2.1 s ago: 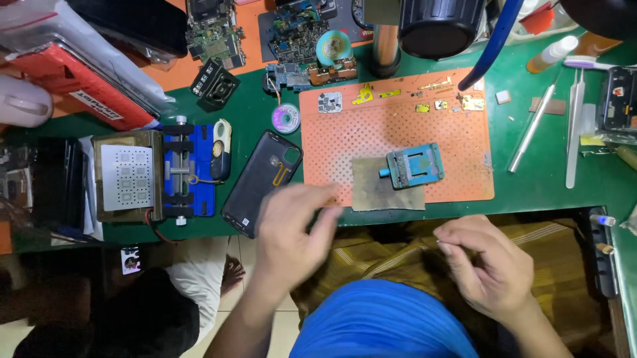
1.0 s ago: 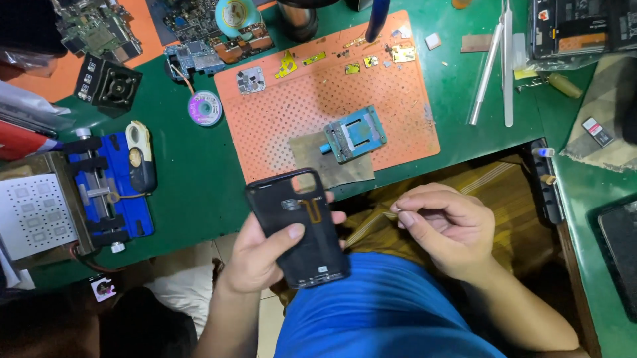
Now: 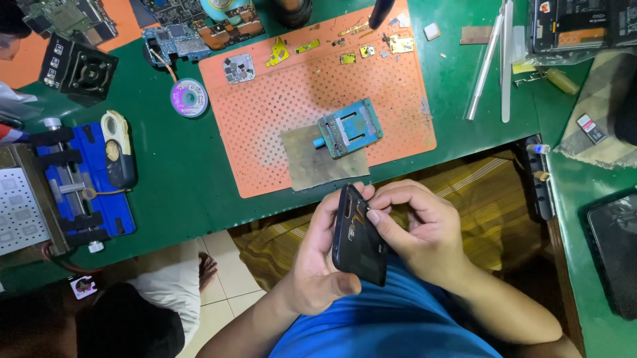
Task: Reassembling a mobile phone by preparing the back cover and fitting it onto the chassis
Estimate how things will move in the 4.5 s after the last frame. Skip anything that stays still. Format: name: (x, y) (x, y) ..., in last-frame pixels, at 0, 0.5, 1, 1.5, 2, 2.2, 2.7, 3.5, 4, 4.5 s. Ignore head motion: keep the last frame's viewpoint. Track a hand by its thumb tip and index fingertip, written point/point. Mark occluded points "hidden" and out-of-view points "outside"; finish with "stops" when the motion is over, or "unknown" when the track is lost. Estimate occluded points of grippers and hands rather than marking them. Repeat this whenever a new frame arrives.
black phone back cover: (359, 237) (365, 245) (364, 246) (364, 247) (359, 248) (356, 247) (329, 222) (299, 222) (344, 235) (364, 243)
left hand: (359, 287)/(355, 187) (374, 311)/(360, 195) (371, 310)/(362, 197) (372, 314)/(359, 203) (361, 311)/(354, 200) (346, 295)/(352, 193) (263, 251)/(323, 169) (279, 256)/(333, 173) (324, 276)/(342, 183) (362, 295)/(360, 189)
right hand: (375, 219)/(377, 208) (374, 223)/(376, 210) (377, 226)/(375, 214) (375, 230)/(375, 216) (374, 234)/(372, 221) (374, 232)/(373, 219) (470, 190)/(461, 182) (443, 255)/(438, 244) (431, 235)/(430, 227) (396, 221)/(394, 194)

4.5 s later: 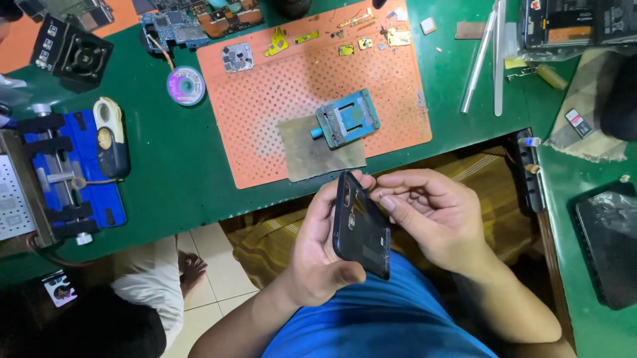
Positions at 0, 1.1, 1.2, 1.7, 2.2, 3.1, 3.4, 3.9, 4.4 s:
black phone back cover: (361, 227) (371, 237) (370, 237) (371, 234) stops
left hand: (361, 279)/(353, 176) (389, 302)/(363, 186) (386, 302)/(363, 185) (385, 301)/(365, 184) (385, 300)/(369, 184) (380, 295)/(365, 181) (382, 295)/(366, 183) (383, 295)/(366, 183) (378, 292)/(366, 181)
right hand: (389, 207)/(387, 181) (374, 213)/(374, 196) (374, 213)/(374, 199) (378, 215)/(376, 199) stops

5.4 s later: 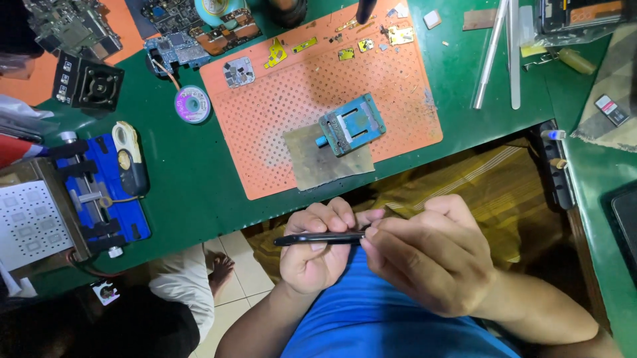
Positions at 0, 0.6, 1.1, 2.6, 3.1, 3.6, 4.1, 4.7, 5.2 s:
black phone back cover: (333, 239) (353, 240) (354, 239) (361, 251) (365, 248) (367, 253) (365, 251) (364, 245) (358, 244)
tiny phone side button: (362, 234) (374, 213) (366, 207) (373, 214) (375, 213) (372, 214) stops
left hand: (319, 236)/(318, 230) (325, 270)/(338, 195) (341, 299)/(329, 173) (364, 324)/(341, 188) (366, 321)/(342, 184) (377, 324)/(345, 192) (371, 321)/(341, 190) (376, 316)/(342, 187) (365, 312)/(338, 184)
right hand: (367, 238)/(370, 234) (378, 220)/(382, 216) (377, 221)/(372, 207) (381, 226)/(381, 216) (386, 223)/(382, 213) (383, 225)/(381, 216) (376, 226)/(377, 216) stops

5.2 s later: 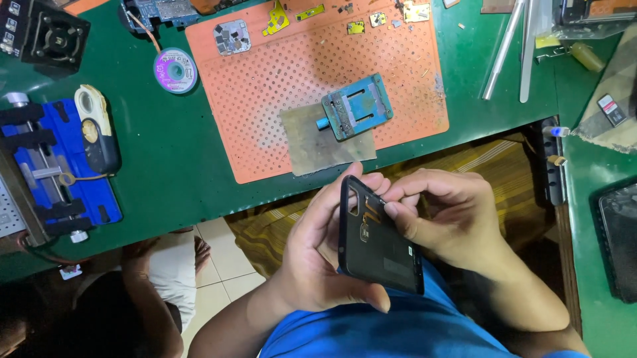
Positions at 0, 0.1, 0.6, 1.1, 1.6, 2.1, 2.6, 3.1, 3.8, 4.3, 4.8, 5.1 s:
black phone back cover: (379, 239) (377, 239) (358, 236) (388, 237) (398, 233) (400, 236) (395, 253) (396, 254) (391, 243) (381, 243) (384, 243) (386, 254)
tiny phone side button: (382, 201) (382, 201) (390, 197) hidden hidden hidden (388, 210) (388, 210) (396, 216) (398, 194) (388, 199) (380, 208)
left hand: (386, 313)/(356, 170) (379, 313)/(353, 168) (332, 284)/(318, 168) (352, 307)/(323, 178) (355, 292)/(328, 179) (364, 298)/(332, 182) (390, 321)/(353, 182) (396, 322)/(357, 185) (388, 306)/(350, 176) (373, 302)/(344, 176) (401, 306)/(350, 181) (404, 313)/(355, 192)
right hand: (392, 215)/(389, 203) (393, 215)/(390, 204) (408, 213)/(396, 202) (421, 200)/(410, 193) (429, 188)/(412, 190) (420, 198)/(408, 189) (398, 229)/(400, 211) (397, 223)/(401, 212) (396, 220)/(407, 214) (415, 215)/(411, 201) (398, 210)/(396, 202) (390, 220)/(389, 213)

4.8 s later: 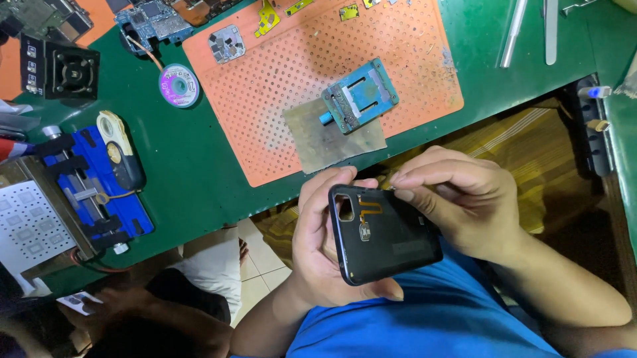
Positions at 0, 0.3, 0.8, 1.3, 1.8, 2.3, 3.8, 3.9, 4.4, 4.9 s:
black phone back cover: (383, 234) (387, 245) (395, 256) (395, 253) (396, 251) (388, 231) (390, 233) (391, 234) (396, 241) (393, 242)
tiny phone side button: (392, 187) (384, 196) (387, 200) (389, 205) (393, 204) (389, 200) (401, 196) (399, 198) stops
left hand: (403, 298)/(346, 172) (410, 305)/(350, 184) (419, 311)/(364, 195) (416, 312)/(360, 191) (416, 309)/(372, 189) (390, 286)/(360, 171) (412, 297)/(358, 174) (411, 296)/(358, 175) (415, 302)/(365, 178) (415, 300)/(363, 180)
right hand: (403, 197)/(400, 189) (396, 208)/(393, 201) (402, 214)/(398, 199) (403, 217)/(403, 203) (404, 215)/(399, 202) (395, 206)/(397, 199) (406, 205)/(439, 187) (406, 206)/(436, 188) (408, 212)/(418, 182) (405, 209)/(413, 194)

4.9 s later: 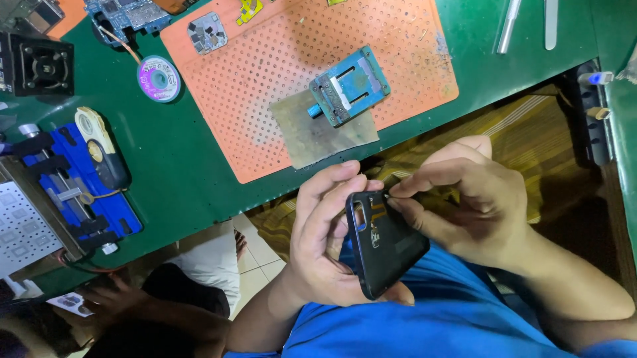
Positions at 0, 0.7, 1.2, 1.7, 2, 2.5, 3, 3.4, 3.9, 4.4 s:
black phone back cover: (386, 243) (391, 246) (396, 248) (395, 247) (390, 243) (389, 242) (386, 241) (380, 234) (383, 231) (386, 225)
left hand: (410, 300)/(353, 178) (403, 315)/(364, 177) (406, 316)/(374, 180) (404, 315)/(372, 180) (403, 310)/(365, 176) (404, 306)/(365, 178) (392, 309)/(371, 173) (382, 287)/(356, 163) (397, 295)/(362, 163) (402, 284)/(362, 163)
right hand: (398, 205)/(406, 191) (405, 214)/(413, 180) (410, 216)/(412, 184) (408, 219)/(407, 189) (403, 211)/(404, 178) (396, 212)/(402, 190) (400, 217)/(406, 186) (397, 212)/(402, 184) (400, 211)/(403, 189) (395, 201)/(400, 180)

